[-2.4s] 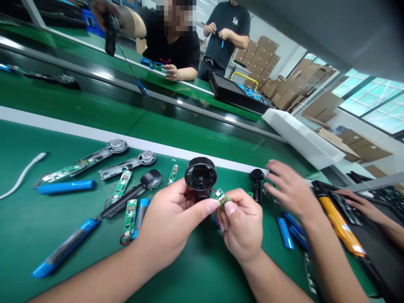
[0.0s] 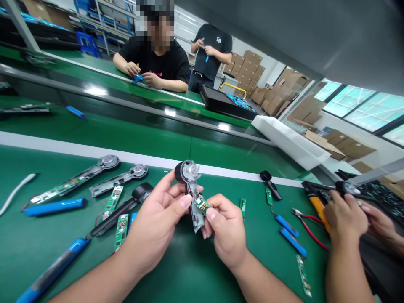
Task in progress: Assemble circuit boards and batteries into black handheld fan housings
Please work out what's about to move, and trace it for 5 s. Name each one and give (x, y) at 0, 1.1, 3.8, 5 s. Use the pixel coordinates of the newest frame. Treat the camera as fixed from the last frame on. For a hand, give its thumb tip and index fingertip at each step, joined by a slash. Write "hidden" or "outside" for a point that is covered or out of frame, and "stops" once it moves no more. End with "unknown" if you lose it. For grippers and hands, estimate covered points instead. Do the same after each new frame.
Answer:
black handheld fan housing: (192, 193) (192, 195) (216, 283) outside
green circuit board: (203, 205) (205, 207) outside outside
left hand: (196, 190)/(191, 170) (192, 195)/(179, 164) (124, 282)/(138, 255) outside
right hand: (207, 206)/(204, 221) (208, 207)/(206, 221) outside outside

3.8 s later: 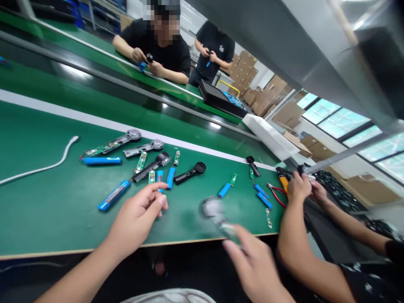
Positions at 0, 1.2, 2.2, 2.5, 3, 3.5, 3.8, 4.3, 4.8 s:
black handheld fan housing: (216, 215) (192, 259) (198, 246) (198, 243) (198, 246) (201, 247) (203, 249) (204, 252) (199, 253)
green circuit board: (230, 230) (219, 264) (216, 255) (217, 253) (214, 256) (215, 260) (215, 263) stops
left hand: (168, 199)/(169, 194) (197, 259)/(193, 230) (188, 224)/(195, 216) (191, 219)/(196, 215) (193, 215)/(197, 217) (203, 243)/(197, 215) (191, 221)/(201, 220) (194, 225)/(203, 221) (200, 236)/(199, 222)
right hand: (227, 249)/(224, 237) (218, 260)/(225, 286) (218, 256)/(223, 280) (219, 254)/(224, 277) (217, 259)/(219, 279) (216, 259)/(220, 284) (215, 263)/(216, 285) (219, 265)/(219, 288) (222, 259)/(224, 285)

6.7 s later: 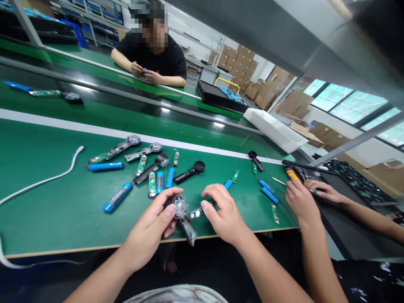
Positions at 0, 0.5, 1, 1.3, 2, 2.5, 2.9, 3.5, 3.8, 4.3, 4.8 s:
black handheld fan housing: (182, 216) (176, 217) (179, 212) (186, 206) (177, 209) (175, 211) (172, 209) (176, 209) (177, 206) (178, 187) (187, 172)
green circuit board: (198, 212) (190, 207) (189, 207) (189, 208) (188, 208) (188, 208) (187, 206) (190, 204) (188, 205) (193, 197) (197, 186)
left hand: (176, 202)/(181, 195) (179, 184)/(185, 193) (182, 187)/(186, 203) (184, 188)/(186, 202) (177, 181)/(181, 194) (178, 177)/(183, 192) (173, 175)/(179, 189) (175, 178)/(179, 189) (175, 180)/(177, 186) (188, 175)/(181, 171) (245, 186)/(246, 182)
right hand: (207, 202)/(204, 205) (196, 188)/(194, 195) (186, 202)/(192, 212) (188, 208)/(191, 214) (192, 222)/(177, 229) (194, 207)/(188, 200) (190, 202)/(188, 210) (194, 201)/(191, 209) (193, 204)/(190, 210) (205, 200)/(202, 186) (256, 192)/(255, 191)

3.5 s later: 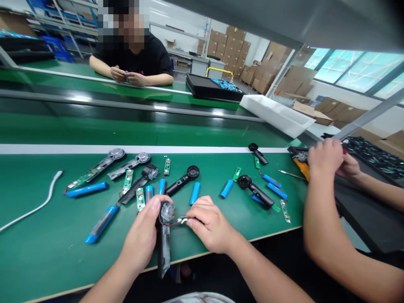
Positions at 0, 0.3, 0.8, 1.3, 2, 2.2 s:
black handheld fan housing: (165, 233) (165, 230) (165, 206) (174, 185) stops
green circuit board: (184, 221) (182, 222) (187, 212) (189, 199) hidden hidden
black handheld fan housing: (255, 190) (255, 190) (255, 190) (256, 183) (209, 215) (185, 230)
blue cylindrical battery: (258, 199) (258, 199) (258, 199) (255, 197) (224, 242) (208, 266)
left hand: (159, 197)/(170, 204) (159, 199)/(168, 202) (175, 190)/(169, 184) (244, 190)/(245, 185) unknown
right hand: (186, 220)/(186, 226) (185, 222)/(184, 227) (201, 212)/(195, 197) (260, 192)/(258, 191) (275, 164)/(279, 160) (274, 170)/(278, 166)

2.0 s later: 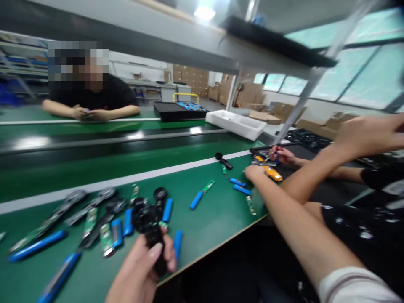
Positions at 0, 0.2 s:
black handheld fan housing: (170, 231) (142, 253)
blue cylindrical battery: (184, 252) (164, 278)

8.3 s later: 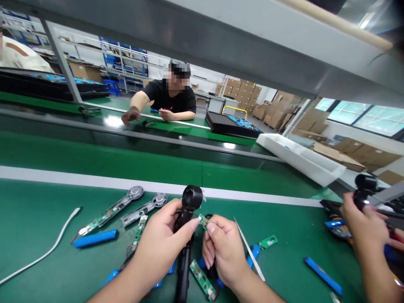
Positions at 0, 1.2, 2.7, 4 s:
white charging cable: (41, 258) (41, 258) (41, 258) outside
right hand: (207, 220)/(209, 242) (211, 233)/(203, 249) (206, 225)/(209, 249) outside/(16, 231)

